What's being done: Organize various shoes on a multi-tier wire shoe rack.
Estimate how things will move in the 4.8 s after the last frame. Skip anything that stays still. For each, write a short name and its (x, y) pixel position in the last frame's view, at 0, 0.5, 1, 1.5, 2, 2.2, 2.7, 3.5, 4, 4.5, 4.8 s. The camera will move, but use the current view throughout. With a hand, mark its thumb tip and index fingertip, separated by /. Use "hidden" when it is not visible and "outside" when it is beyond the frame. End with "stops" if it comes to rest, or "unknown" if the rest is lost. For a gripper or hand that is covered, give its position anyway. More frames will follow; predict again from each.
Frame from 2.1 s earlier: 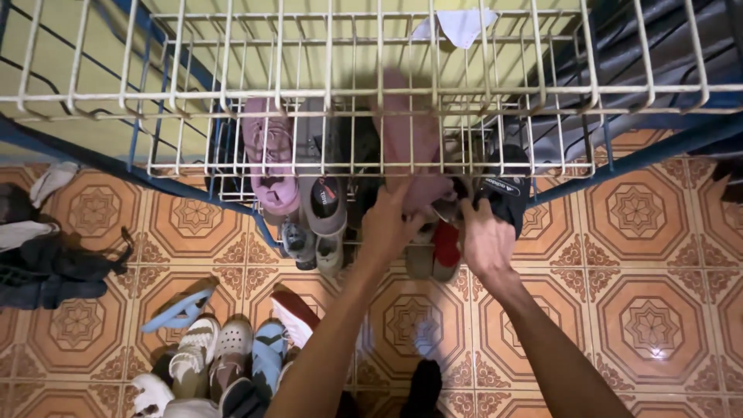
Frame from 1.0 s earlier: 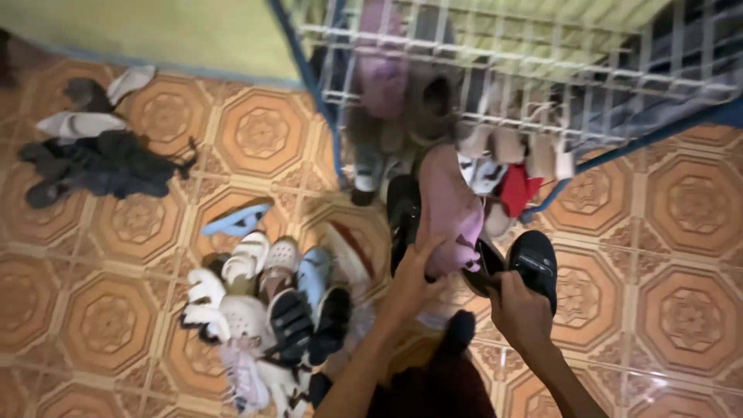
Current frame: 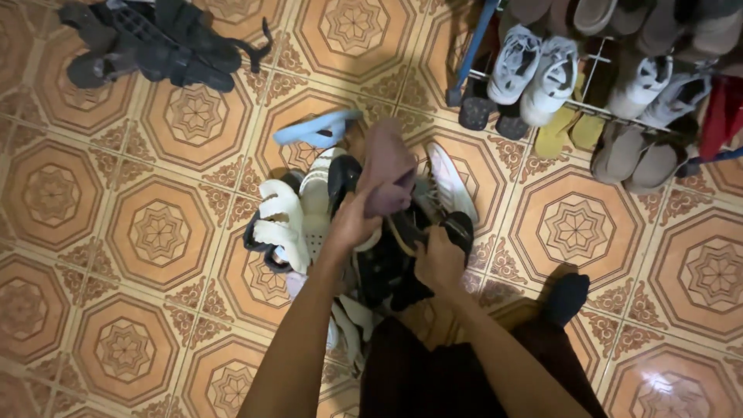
purple lace-up sneaker: (387, 168) (394, 149) (370, 131) stops
black velcro sneaker: (455, 238) (436, 238) (423, 240) stops
gray gum-sole sneaker: (405, 226) (408, 201) (395, 193) (382, 186) stops
purple lace-up sneaker: outside outside outside outside outside outside (497, 85) (338, 222) (339, 212) stops
gray gum-sole sneaker: outside outside outside outside outside outside (587, 106) (382, 225) (385, 214) stops
left hand: (378, 223)/(377, 184) (385, 210)/(386, 163) (404, 210)/(401, 156) (634, 66)/outside outside outside (511, 162)/(500, 138) (360, 271)/(350, 241) (427, 255)/(402, 215) (592, 234)/(572, 196) (711, 212)/(692, 172)
right hand: (417, 245)/(426, 235) (398, 235)/(408, 225) (451, 238)/(462, 224) outside/(704, 65) outside (740, 11)/(691, 19) (595, 200)/(588, 181) (397, 263)/(391, 259) (536, 256)/(522, 246) (736, 239)/(723, 234) outside

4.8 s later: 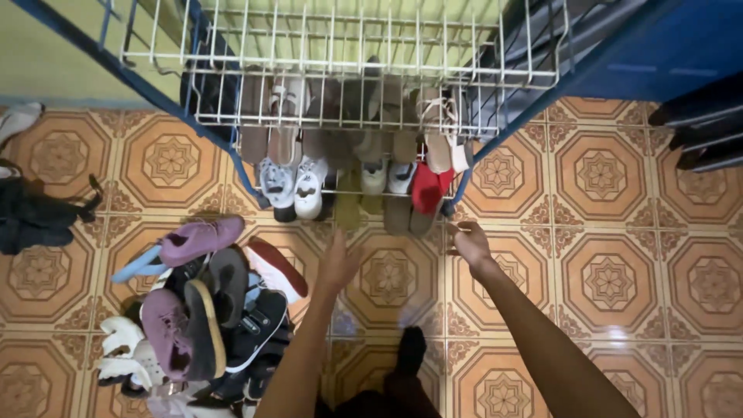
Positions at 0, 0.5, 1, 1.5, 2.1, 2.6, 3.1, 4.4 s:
taupe slide sandal: (369, 142) (369, 142) (369, 142) (369, 142) (373, 134) (377, 167) (364, 229) (357, 251)
taupe slide sandal: (403, 130) (403, 130) (403, 130) (402, 121) (405, 135) (401, 168) (415, 197) (436, 246)
tan sandal with thin cream straps: (435, 130) (435, 130) (435, 130) (435, 130) (435, 140) (436, 170) (451, 207) (467, 250)
tan sandal with thin cream straps: (457, 137) (457, 137) (457, 137) (451, 117) (458, 134) (462, 167) (476, 204) (488, 255)
left hand: (360, 246)/(344, 224) (371, 214)/(357, 199) (398, 169)/(384, 154) (408, 146)/(399, 146) (405, 161)/(403, 156) (399, 199)/(398, 187) (414, 238)/(403, 221) (415, 250)/(415, 243)
right hand: (450, 229)/(454, 225) (458, 202)/(472, 187) (432, 173)/(450, 135) (423, 170)/(444, 134) (423, 175)/(448, 154) (422, 209)/(451, 188) (438, 243)/(464, 226) (452, 280)/(473, 273)

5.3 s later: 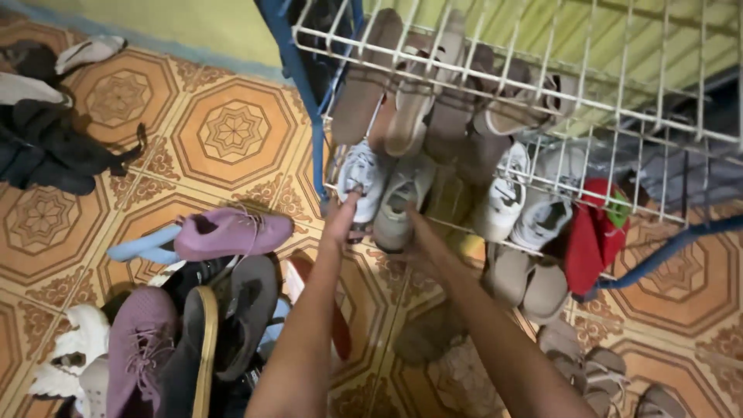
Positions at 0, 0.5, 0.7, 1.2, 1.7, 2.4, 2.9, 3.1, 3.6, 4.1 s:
white lace-up sneaker: (360, 183) (376, 217) (416, 280) (517, 355) (546, 391) (519, 389) stops
white lace-up sneaker: (402, 203) (423, 245) (463, 320) (570, 412) outside outside stops
beige wedge sandal: (420, 91) (420, 91) (420, 91) (420, 91) (420, 91) (420, 91) (432, 112) (435, 104) (432, 97) (470, 141)
beige wedge sandal: (522, 104) (522, 104) (522, 104) (522, 104) (522, 104) (522, 104) (522, 104) (536, 134) (560, 140) (600, 195)
left hand: (358, 190)/(343, 188) (360, 265)/(359, 256) (388, 318)/(384, 299) (478, 403)/(468, 378) (494, 412)/(485, 385) (404, 285)/(399, 269) (418, 179)/(409, 184) (425, 170)/(409, 170) (429, 163)/(410, 156) (448, 218)/(428, 200)
right hand: (408, 204)/(388, 215) (422, 276)/(413, 275) (454, 351)/(449, 333) outside outside (521, 334)/(513, 316) (505, 166)/(515, 181) (496, 164)/(507, 179) (537, 166)/(527, 173) (581, 254)/(566, 251)

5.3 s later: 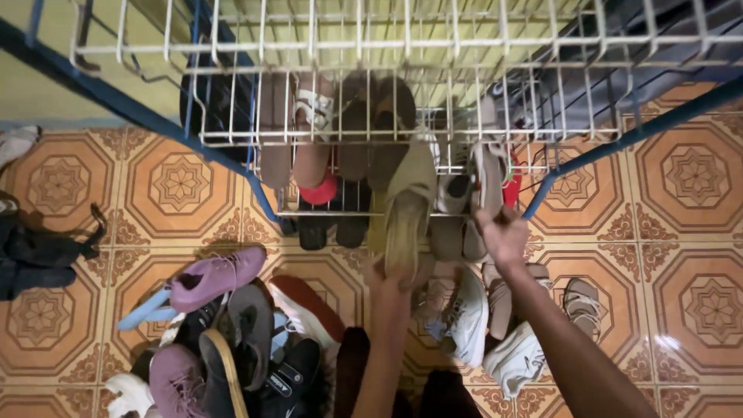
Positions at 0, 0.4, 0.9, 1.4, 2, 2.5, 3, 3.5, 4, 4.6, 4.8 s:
beige wedge sandal: (409, 207) (429, 165) (436, 139) (430, 135) (416, 145) stops
beige wedge sandal: (490, 163) (485, 144) (475, 130) (473, 126) (464, 136) stops
brown sandal with white straps: (275, 130) (275, 130) (275, 130) (275, 130) (275, 130) (259, 130) (279, 128) (288, 137) (276, 141) stops
brown sandal with white straps: (311, 130) (311, 130) (311, 130) (311, 130) (311, 130) (314, 125) (319, 124) (326, 131) (312, 138) stops
left hand: (403, 266)/(392, 250) (428, 208)/(414, 201) (437, 182)/(422, 182) (437, 177)/(424, 178) (291, 189)/(255, 173) (257, 165)/(265, 166) (270, 177)/(287, 175) (277, 183)/(288, 188) (280, 182)/(281, 190) (296, 247)/(313, 241) (300, 281)/(319, 263)
right hand: (479, 213)/(491, 219) (475, 190)/(494, 194) (464, 181)/(482, 180) (458, 178)/(487, 173) (317, 183)/(323, 188) (318, 168)/(314, 172) (317, 166)/(320, 174) (322, 170)/(324, 176) (320, 179)/(319, 191) (364, 215)/(362, 216) (364, 253)/(369, 237)

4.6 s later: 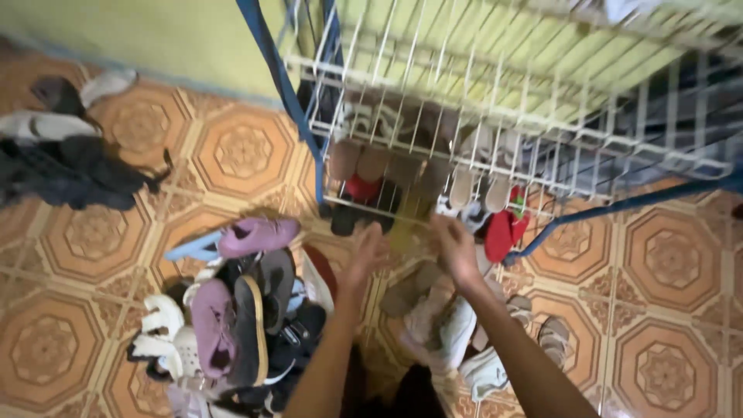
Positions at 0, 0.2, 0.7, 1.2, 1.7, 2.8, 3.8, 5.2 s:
red strawberry slipper: (363, 188) (363, 188) (363, 188) (363, 188) (363, 188) (363, 188) (363, 188) (391, 219)
red strawberry slipper: (505, 228) (505, 228) (505, 228) (505, 228) (505, 228) (505, 228) (505, 228) (438, 267)
left hand: (375, 228)/(382, 227) (383, 254)/(391, 245) outside/(416, 367) outside outside outside (412, 261)/(410, 257) (374, 242)/(373, 239)
right hand: (439, 218)/(433, 218) (446, 246)/(445, 236) outside/(437, 408) outside outside outside (530, 293)/(523, 297) (432, 302)/(427, 292)

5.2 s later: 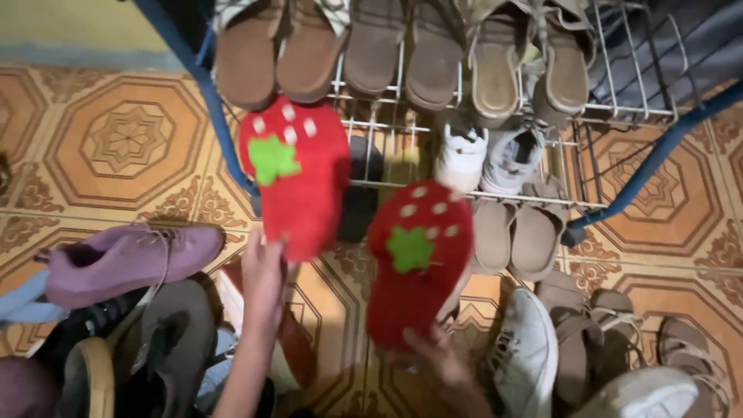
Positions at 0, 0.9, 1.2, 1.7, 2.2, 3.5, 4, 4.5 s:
white lace-up sneaker: (525, 354) (525, 354) (525, 354) (525, 354) (525, 354) (505, 352) (563, 339) (534, 314)
white lace-up sneaker: (644, 396) (644, 396) (644, 396) (644, 396) (644, 396) (644, 396) (644, 396) outside
red strawberry slipper: (295, 176) (308, 254) (268, 305) (242, 179) (267, 144) (357, 193) stops
red strawberry slipper: (417, 265) (388, 262) (372, 286) (341, 166) (349, 141) (429, 194) stops
left hand: (282, 234)/(280, 230) (290, 297)/(291, 296) (251, 349)/(249, 333) (256, 218)/(253, 212) (266, 168)/(265, 173) (461, 387)/(461, 378) (472, 376)/(453, 352) (471, 374)/(458, 342)
right hand: (419, 329)/(408, 314) (394, 300)/(390, 290) (396, 334)/(394, 322) (370, 207)/(366, 199) (369, 173)/(369, 181) (461, 392)/(523, 348) (526, 365)/(557, 315) outside

